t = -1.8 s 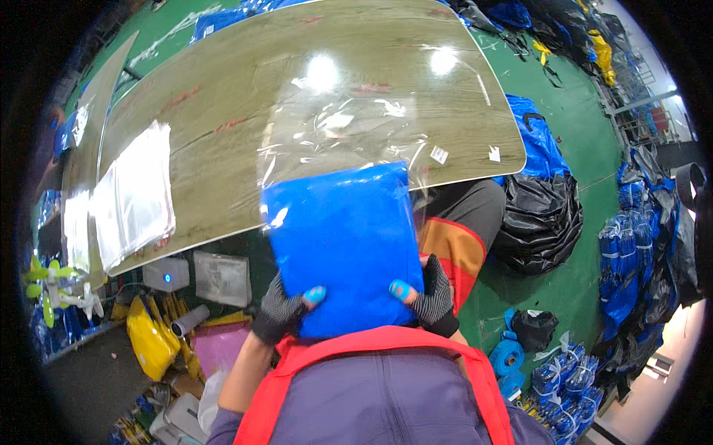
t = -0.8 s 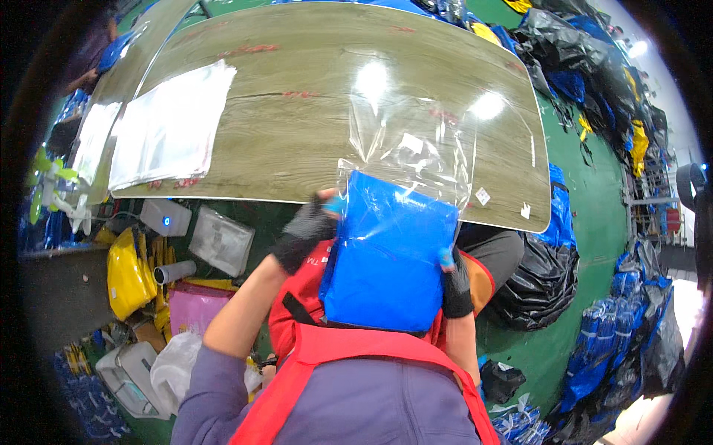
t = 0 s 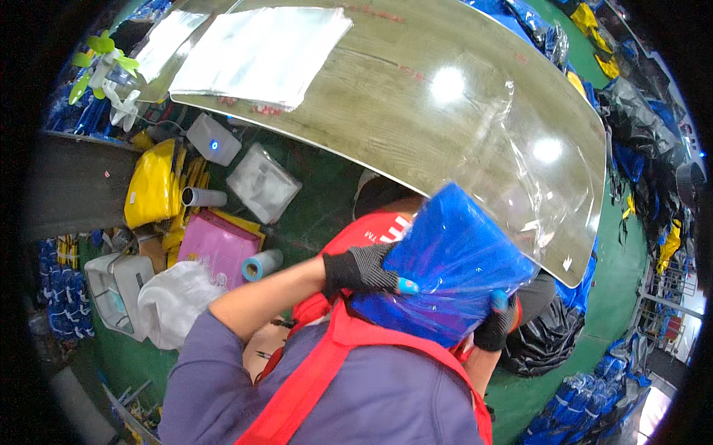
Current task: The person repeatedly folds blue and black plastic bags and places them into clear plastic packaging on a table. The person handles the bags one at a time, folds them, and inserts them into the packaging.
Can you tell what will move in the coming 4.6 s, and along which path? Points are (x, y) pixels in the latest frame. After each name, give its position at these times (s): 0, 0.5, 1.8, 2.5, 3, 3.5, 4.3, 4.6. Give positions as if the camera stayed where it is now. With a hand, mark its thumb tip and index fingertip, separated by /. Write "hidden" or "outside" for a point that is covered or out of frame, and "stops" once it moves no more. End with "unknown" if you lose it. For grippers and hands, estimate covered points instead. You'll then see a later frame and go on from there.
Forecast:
folded blue and black bag: (448, 267) (443, 269) (434, 265) (425, 262) (450, 212) (476, 245) (507, 252) (515, 278)
clear plastic packaging sleeve: (490, 211) (474, 235) (446, 249) (429, 254) (446, 220) (473, 251) (532, 219) (524, 255)
left hand: (417, 288)/(426, 246) (414, 272)/(421, 242) (404, 209)/(406, 202) (405, 201)/(408, 203) (386, 229)/(388, 206) (458, 177)/(455, 134) (585, 130)/(574, 119) (556, 182)/(554, 170)
right hand: (483, 308)/(483, 275) (470, 304)/(473, 278) (482, 285)/(469, 267) (461, 286)/(449, 266) (488, 303)/(489, 255) (526, 246)/(550, 216) (602, 160)/(591, 154) (593, 151)/(567, 141)

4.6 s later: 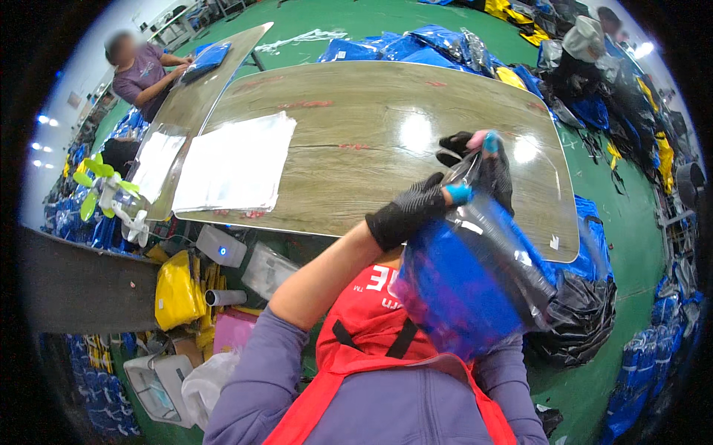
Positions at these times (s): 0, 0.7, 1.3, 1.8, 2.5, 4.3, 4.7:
folded blue and black bag: (474, 278) (477, 175) (463, 240) (426, 266) (431, 256) hidden hidden
clear plastic packaging sleeve: (474, 256) (477, 159) (475, 209) (432, 244) (434, 236) hidden hidden
large blue and black bag: hidden hidden hidden hidden hidden (642, 203) (581, 228)
left hand: (463, 185)/(472, 174) (415, 105)/(406, 96) (390, 110)/(399, 133) (391, 148)/(401, 153) (378, 143)/(390, 148) (402, 165)/(408, 167) (425, 117)/(425, 98)
right hand: (495, 137)/(473, 144) (579, 217)/(558, 150) (569, 186)/(555, 187) (509, 180)/(503, 184) (547, 114)/(549, 120) (650, 227)/(652, 216) (531, 357)/(533, 358)

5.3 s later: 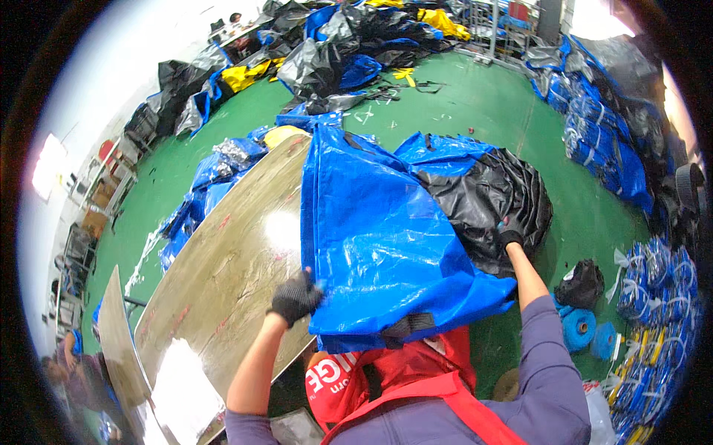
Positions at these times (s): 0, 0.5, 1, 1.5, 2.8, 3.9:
large blue and black bag: (396, 228) (342, 221) (278, 315) (281, 292) (274, 273) (279, 300)
left hand: (324, 286)/(306, 273) (206, 282)/(204, 278) (217, 388)/(198, 375) (311, 274)/(283, 250) (364, 268)/(351, 244) (186, 339)/(178, 344)
right hand: (501, 212)/(507, 214) (496, 189)/(503, 183) (320, 260)/(339, 217) (358, 193)/(367, 194) (348, 161)/(356, 140) (344, 204)/(332, 186)

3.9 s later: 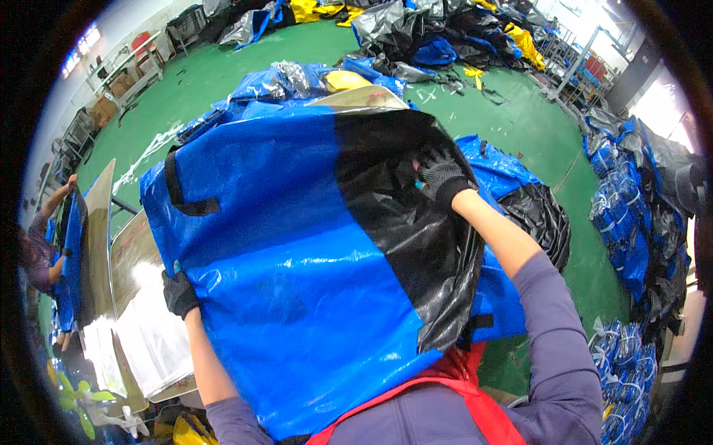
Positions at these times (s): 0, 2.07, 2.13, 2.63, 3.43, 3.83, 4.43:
large blue and black bag: (312, 256) (351, 271) (354, 273) (335, 258) (320, 275) (340, 269) (345, 248)
left hand: (176, 268)/(163, 270) (359, 238)/(348, 206) (381, 244)/(372, 211) (349, 307)/(363, 278) (197, 356)/(175, 347) (320, 294)/(313, 262) (371, 277)/(385, 255)
right hand: (421, 180)/(415, 157) (461, 260)/(443, 235) (468, 286)/(449, 264) (389, 239)/(387, 235) (413, 233)/(419, 224) (419, 252)/(415, 224) (387, 216)/(388, 206)

